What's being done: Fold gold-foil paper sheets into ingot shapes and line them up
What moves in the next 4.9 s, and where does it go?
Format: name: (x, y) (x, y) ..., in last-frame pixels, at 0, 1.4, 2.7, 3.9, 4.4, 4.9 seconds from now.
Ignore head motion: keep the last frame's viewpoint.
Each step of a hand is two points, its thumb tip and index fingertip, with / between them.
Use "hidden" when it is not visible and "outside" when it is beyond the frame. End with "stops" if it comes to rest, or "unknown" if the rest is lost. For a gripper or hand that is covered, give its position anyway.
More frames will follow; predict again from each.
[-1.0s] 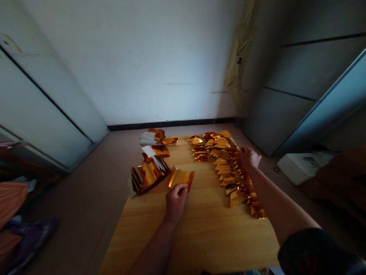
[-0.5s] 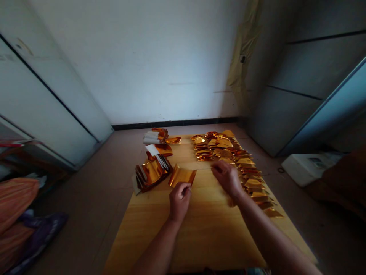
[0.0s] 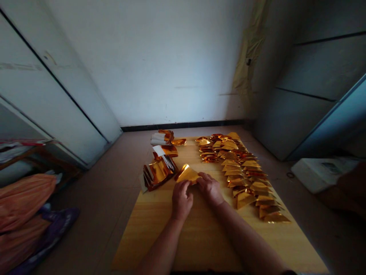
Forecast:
gold foil paper sheet: (188, 175) (204, 187) (201, 186) stops
left hand: (186, 191)/(191, 183) (192, 195)/(202, 184) (194, 188)/(196, 174) (192, 187)/(197, 184) stops
right hand: (199, 182)/(197, 184) (206, 196)/(206, 195) (207, 181)/(207, 184) (210, 180)/(208, 179) (210, 181)/(208, 179) (209, 182)/(207, 184)

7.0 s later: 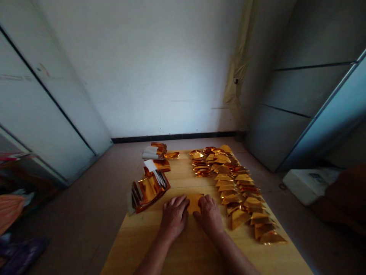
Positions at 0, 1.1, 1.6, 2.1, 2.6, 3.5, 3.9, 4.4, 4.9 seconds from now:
left hand: (185, 209)/(190, 201) (183, 209)/(190, 200) (189, 215)/(191, 200) (192, 213)/(191, 203) (189, 213)/(192, 204) (190, 213)/(193, 206) (191, 209)/(193, 208) (187, 199)/(188, 202) (184, 199)/(186, 191)
right hand: (199, 211)/(199, 207) (206, 210)/(196, 210) (203, 215)/(196, 211) (200, 211)/(196, 213) (200, 209)/(198, 213) (199, 208)/(198, 213) (196, 211)/(196, 210) (200, 200)/(198, 200) (199, 197)/(200, 196)

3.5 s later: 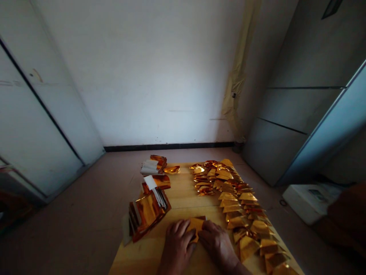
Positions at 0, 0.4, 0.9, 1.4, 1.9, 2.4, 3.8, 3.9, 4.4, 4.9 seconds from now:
left hand: (192, 240)/(196, 232) (193, 236)/(196, 234) (189, 223)/(190, 227) (186, 223)/(187, 212) (185, 221)/(187, 218) (186, 222)/(189, 221) (181, 230)/(190, 223) (182, 229)/(189, 220) (184, 229)/(189, 219) (183, 233)/(190, 231)
right hand: (203, 234)/(201, 240) (199, 238)/(199, 237) (203, 224)/(201, 224) (202, 220)/(203, 219) (202, 218)/(203, 218) (202, 219)/(202, 219) (208, 220)/(202, 217) (206, 220)/(200, 215) (206, 223)/(200, 216) (202, 229)/(198, 229)

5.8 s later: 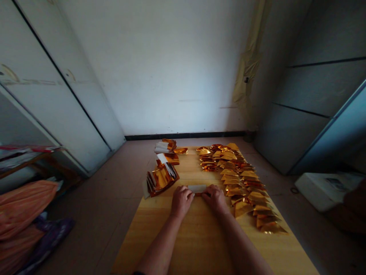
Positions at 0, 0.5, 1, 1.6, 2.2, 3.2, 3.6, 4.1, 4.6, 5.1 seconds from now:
left hand: (192, 193)/(193, 196) (191, 196)/(193, 194) (189, 195)/(193, 192) (185, 193)/(190, 183) (184, 192)/(186, 189) (189, 188)/(188, 189) (190, 186)/(187, 189) (191, 186)/(188, 187) (191, 186)/(188, 187) (193, 186)/(194, 187)
right hand: (205, 194)/(203, 196) (206, 197)/(203, 193) (206, 192)/(203, 194) (204, 196)/(200, 195) (202, 192)/(201, 195) (204, 188)/(204, 189) (205, 185)/(206, 188) (208, 185)/(207, 187) (208, 186)/(208, 187) (206, 185)/(204, 187)

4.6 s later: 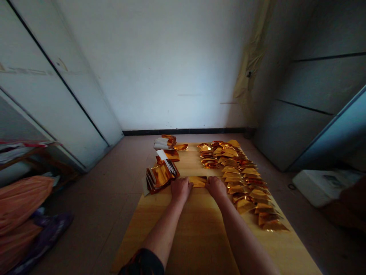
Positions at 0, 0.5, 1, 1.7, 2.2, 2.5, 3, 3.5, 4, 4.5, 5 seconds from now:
right hand: (209, 183)/(208, 184) (207, 182)/(205, 184) (200, 184)/(205, 182) (205, 186)/(205, 184) (209, 184)/(206, 184) (205, 183)/(206, 182) (196, 184)/(204, 180) (204, 182)/(205, 181) (204, 182)/(205, 180) (203, 182)/(205, 180) (199, 186)/(204, 179)

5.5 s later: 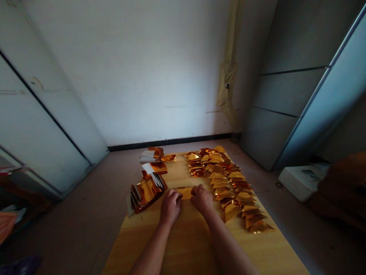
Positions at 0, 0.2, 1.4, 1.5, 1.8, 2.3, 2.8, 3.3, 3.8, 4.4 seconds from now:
gold foil paper sheet: (185, 193) (185, 192) (185, 195) (185, 196) (186, 195) (186, 196) (188, 197) (189, 199) stops
left hand: (177, 199)/(182, 196) (178, 199)/(183, 195) (178, 201)/(180, 186) (178, 201)/(179, 185) (175, 202)/(178, 186) (176, 204)/(183, 199) (178, 205)/(184, 202) (176, 208)/(185, 204) stops
right hand: (195, 197)/(193, 194) (196, 197)/(193, 194) (195, 198)/(191, 198) (195, 198)/(191, 198) (194, 201)/(191, 188) (198, 200)/(190, 199) (199, 200)/(191, 198) (195, 203)/(193, 205) (197, 204)/(193, 204) (198, 206)/(194, 204)

